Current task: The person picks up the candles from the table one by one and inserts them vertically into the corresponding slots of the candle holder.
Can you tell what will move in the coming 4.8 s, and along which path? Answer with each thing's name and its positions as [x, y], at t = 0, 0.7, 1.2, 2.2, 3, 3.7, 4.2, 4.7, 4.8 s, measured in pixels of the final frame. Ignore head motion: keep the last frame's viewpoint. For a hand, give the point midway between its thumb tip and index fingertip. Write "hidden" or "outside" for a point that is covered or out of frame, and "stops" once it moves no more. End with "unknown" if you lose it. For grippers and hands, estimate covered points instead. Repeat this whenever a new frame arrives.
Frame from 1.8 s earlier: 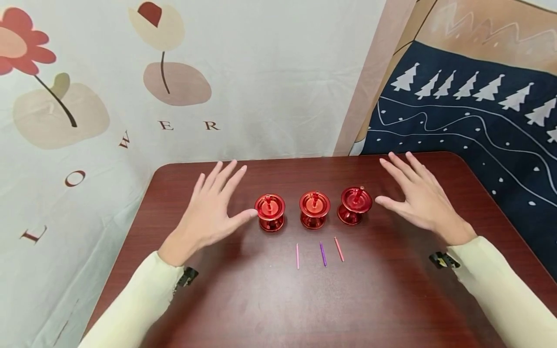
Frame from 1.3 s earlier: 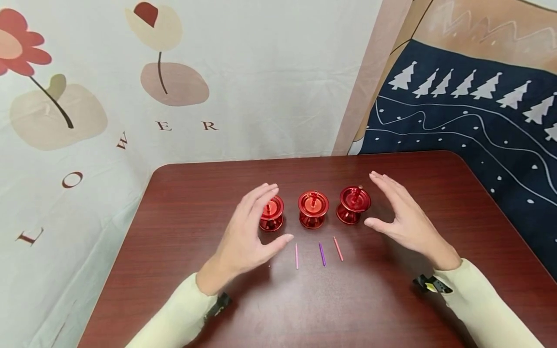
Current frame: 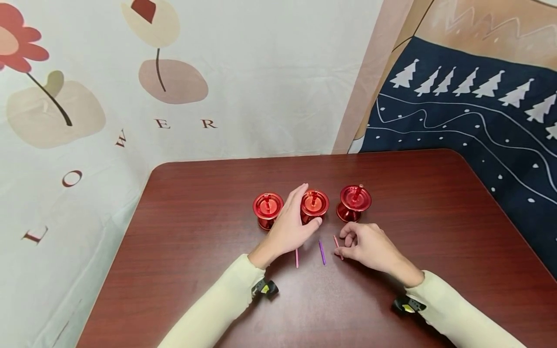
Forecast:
thin red candle: [338, 246] [341, 246] [343, 239] [330, 214] [323, 184] [318, 185] stops
right hand: [332, 246] [340, 248] [339, 244] [322, 218] [315, 183] [311, 182] [309, 185] stops

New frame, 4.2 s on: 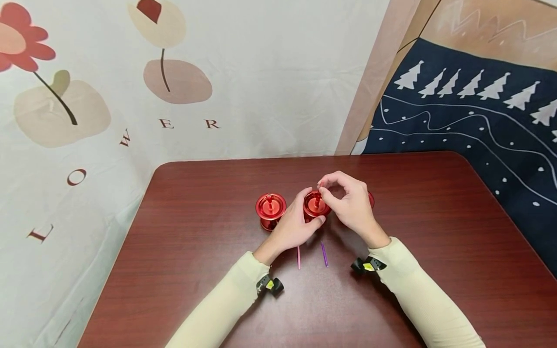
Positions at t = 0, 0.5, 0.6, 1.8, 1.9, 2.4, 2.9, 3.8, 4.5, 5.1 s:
thin purple candle: [325, 254] [325, 254] [325, 254] [325, 254] [325, 254] [325, 251] [326, 252] [327, 243] [317, 243] [300, 235]
left hand: [309, 203] [309, 202] [310, 202] [298, 227] [294, 232] [258, 205] [263, 202] [266, 203] stops
right hand: [312, 186] [313, 188] [315, 189] [320, 251] [318, 252] [318, 255] [322, 254] [322, 247] [312, 245] [293, 239]

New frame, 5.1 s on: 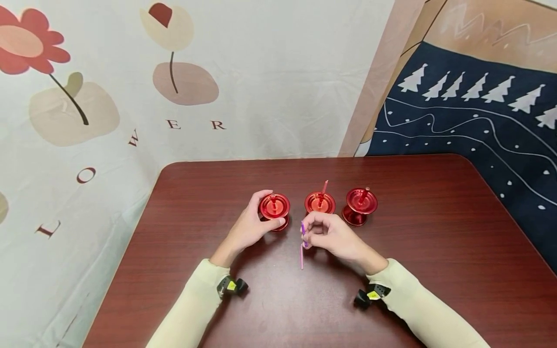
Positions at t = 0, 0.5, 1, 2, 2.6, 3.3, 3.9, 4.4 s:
thin purple candle: [303, 235] [289, 218] [282, 206] [279, 188] [276, 189] stops
right hand: [296, 238] [282, 222] [274, 208] [270, 189] [268, 190] stops

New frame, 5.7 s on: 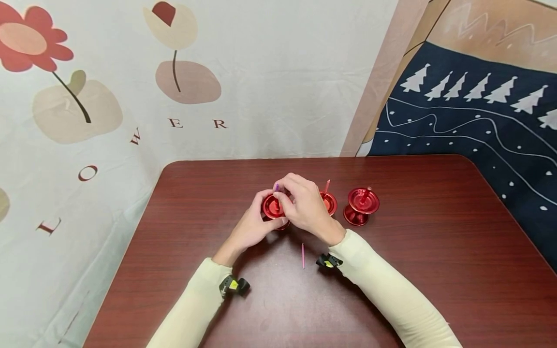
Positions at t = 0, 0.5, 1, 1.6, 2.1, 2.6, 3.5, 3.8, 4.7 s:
thin pink candle: [303, 255] [303, 255] [303, 255] [303, 255] [303, 255] [303, 255] [306, 250] [307, 251] [341, 232]
left hand: [273, 206] [273, 205] [273, 206] [267, 197] [285, 221] [300, 253] [298, 255] [295, 257] [331, 237]
right hand: [268, 192] [267, 194] [272, 199] [320, 213] [369, 198] [364, 196] [355, 199] stops

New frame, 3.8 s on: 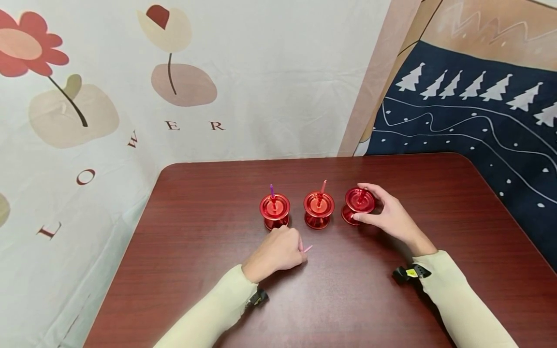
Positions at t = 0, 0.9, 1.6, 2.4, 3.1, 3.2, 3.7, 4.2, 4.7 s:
thin pink candle: [305, 251] [337, 232] [360, 202] [366, 185] [367, 182] [367, 182] [370, 184] stops
left hand: [293, 258] [327, 237] [354, 204] [360, 184] [361, 182] [361, 183] [363, 185] stops

